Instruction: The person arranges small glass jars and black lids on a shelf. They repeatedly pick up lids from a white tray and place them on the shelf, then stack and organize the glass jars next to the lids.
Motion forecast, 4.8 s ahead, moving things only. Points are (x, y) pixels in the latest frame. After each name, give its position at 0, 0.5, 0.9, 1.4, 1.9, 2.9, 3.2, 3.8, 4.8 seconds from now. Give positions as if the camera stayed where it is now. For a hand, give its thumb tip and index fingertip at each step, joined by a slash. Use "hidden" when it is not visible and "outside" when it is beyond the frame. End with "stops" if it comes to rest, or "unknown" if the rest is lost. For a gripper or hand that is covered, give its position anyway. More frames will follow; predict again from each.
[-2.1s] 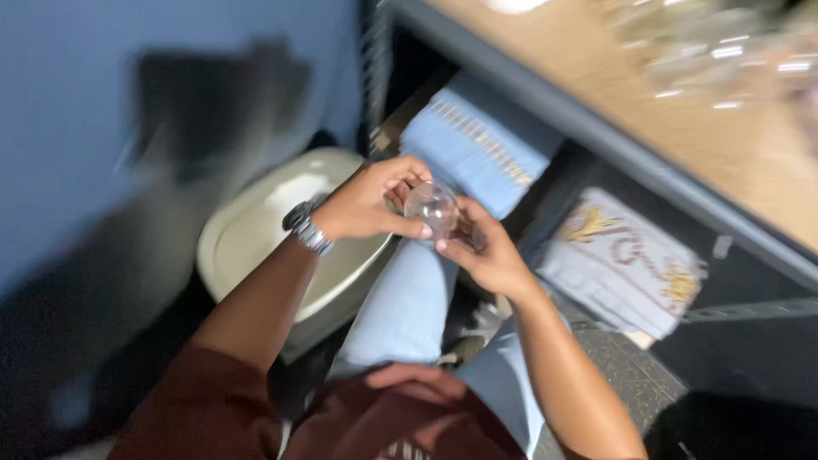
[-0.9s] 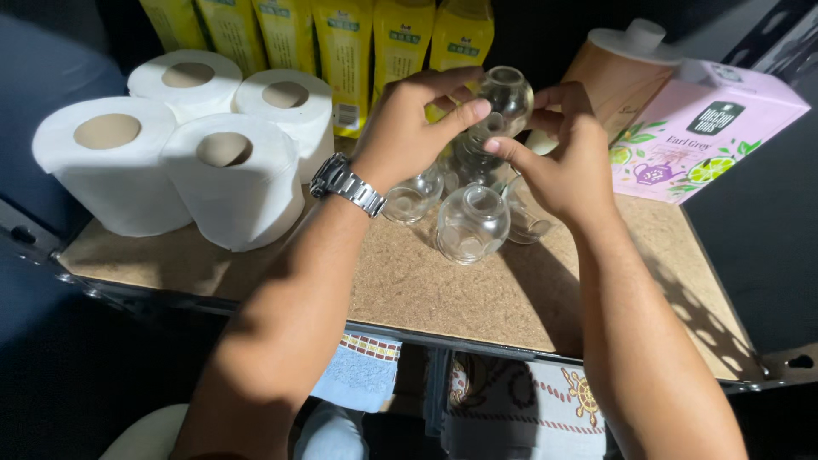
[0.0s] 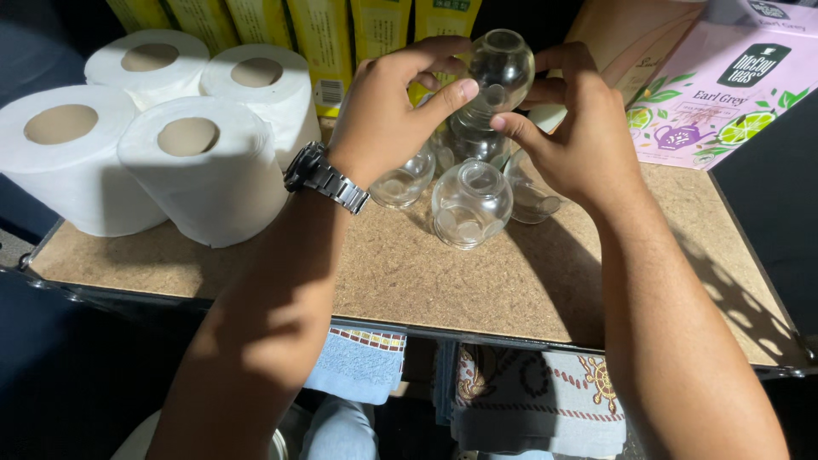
left hand: (472, 87)/(471, 49) (466, 84)/(467, 47) (460, 82)/(462, 45) (463, 82)/(461, 46) (464, 80)/(462, 45) (469, 82)/(463, 37) (452, 57)/(450, 31) (465, 82)/(461, 48) (452, 55)/(449, 32)
right hand: (486, 121)/(531, 68) (486, 122)/(527, 69) (486, 122)/(522, 71) (487, 121)/(520, 70) (488, 121)/(520, 70) (507, 120)/(522, 65) (532, 106)/(534, 58) (524, 89)/(517, 58) (526, 90)/(536, 42)

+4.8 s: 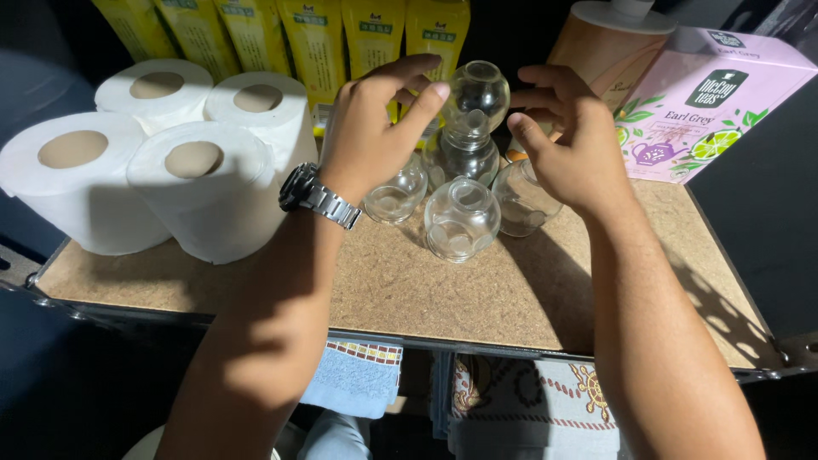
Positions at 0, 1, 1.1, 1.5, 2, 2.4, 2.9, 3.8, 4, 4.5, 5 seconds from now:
small round glass jar: (477, 97) (478, 99) (477, 97) (459, 99) stops
left hand: (443, 88)/(440, 66) (454, 109)/(449, 83) (453, 107)/(446, 78) (442, 86)/(434, 73) (412, 52)/(403, 36) (391, 105)/(377, 84) outside outside outside outside outside
right hand: (512, 117)/(519, 74) (504, 112)/(518, 77) (505, 110)/(521, 74) (521, 97)/(530, 70) (538, 84)/(548, 64) (567, 83)/(579, 53) (320, 446)/(325, 444) outside outside outside outside

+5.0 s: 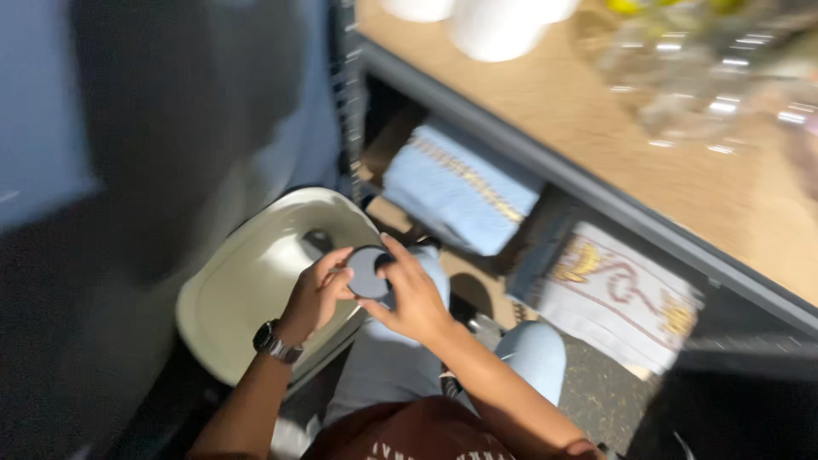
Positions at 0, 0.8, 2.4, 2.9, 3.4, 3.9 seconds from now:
round black lid: (369, 271) outside hidden hidden hidden hidden
round black lid: (316, 243) (316, 243) (316, 243) (316, 243) (317, 242) (309, 263)
left hand: (352, 268)/(352, 249) (670, 91)/(668, 86) (314, 225)/(319, 237) (307, 251)/(309, 263) (321, 247)/(315, 261) (308, 266)/(307, 275)
right hand: (358, 299)/(380, 276) (801, 184)/outside unknown

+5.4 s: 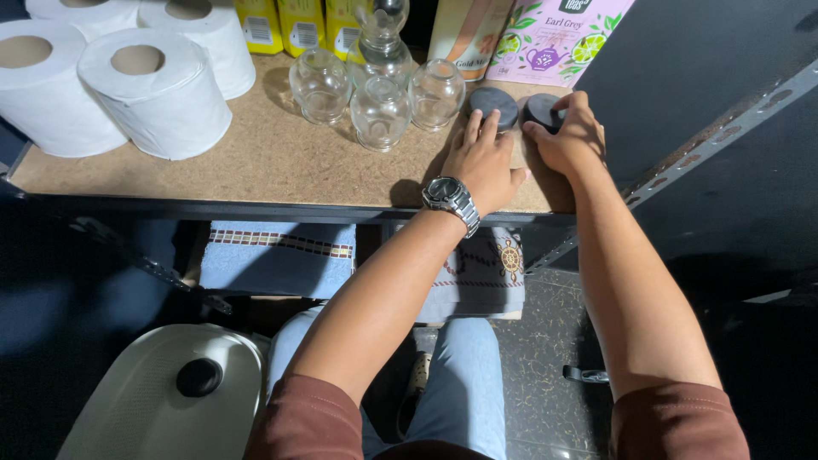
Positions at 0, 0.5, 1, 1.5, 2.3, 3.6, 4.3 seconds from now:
round black lid: (492, 107) (485, 107) (471, 117) stops
round black lid: (544, 112) (541, 115) (524, 123) stops
round black lid: (198, 377) (198, 377) (198, 377) (198, 377) (195, 379) (337, 323) (500, 92)
left hand: (527, 175)/(509, 139) (524, 170)/(502, 141) (553, 214)/(547, 164) (277, 390)/(263, 383) (213, 381)/(163, 385) (324, 353)/(324, 289) (484, 203)/(478, 176)
right hand: (528, 129)/(559, 112) (524, 132)/(561, 110) (525, 114)/(577, 70) (258, 404)/(260, 377) (213, 401)/(212, 386) (337, 350)/(335, 327) (492, 114)/(516, 90)

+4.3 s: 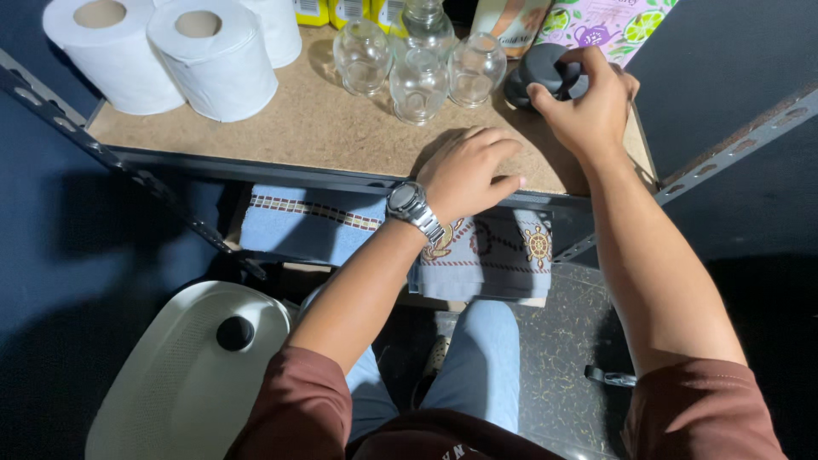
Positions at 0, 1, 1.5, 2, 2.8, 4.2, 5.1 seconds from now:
round black lid: (234, 333) (234, 333) (234, 333) (234, 333) (227, 339) (249, 370) (386, 251)
left hand: (521, 179)/(518, 152) (521, 184)/(511, 152) (520, 184)/(507, 155) (482, 244)/(478, 231) (240, 345)/(220, 355) (258, 387)/(229, 349) (359, 283)/(359, 266)
right hand: (538, 88)/(566, 65) (521, 96)/(561, 64) (519, 103)/(566, 55) (466, 119)/(509, 70) (246, 377)/(237, 356) (266, 383)/(241, 358) (380, 287)/(394, 240)

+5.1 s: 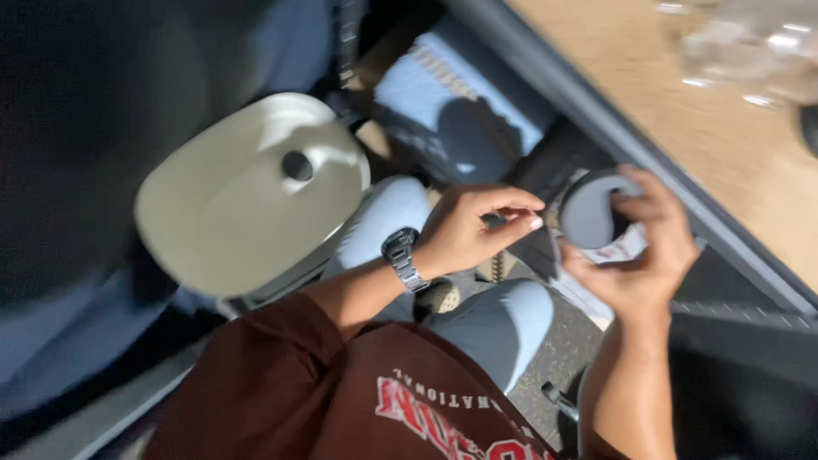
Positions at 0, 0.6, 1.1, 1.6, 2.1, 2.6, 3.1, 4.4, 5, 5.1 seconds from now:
small round glass jar: hidden hidden hidden hidden hidden outside outside (748, 111) (727, 107) (725, 108)
round black lid: (598, 211) outside outside outside stops
left hand: (536, 221)/(541, 203) (699, 144)/(699, 119) (684, 149)/(697, 113) unknown
right hand: (562, 241)/(618, 206) outside outside outside outside (792, 118)/outside (762, 136)/outside (813, 135)/outside (691, 155)/(738, 126) (686, 154)/(732, 129)

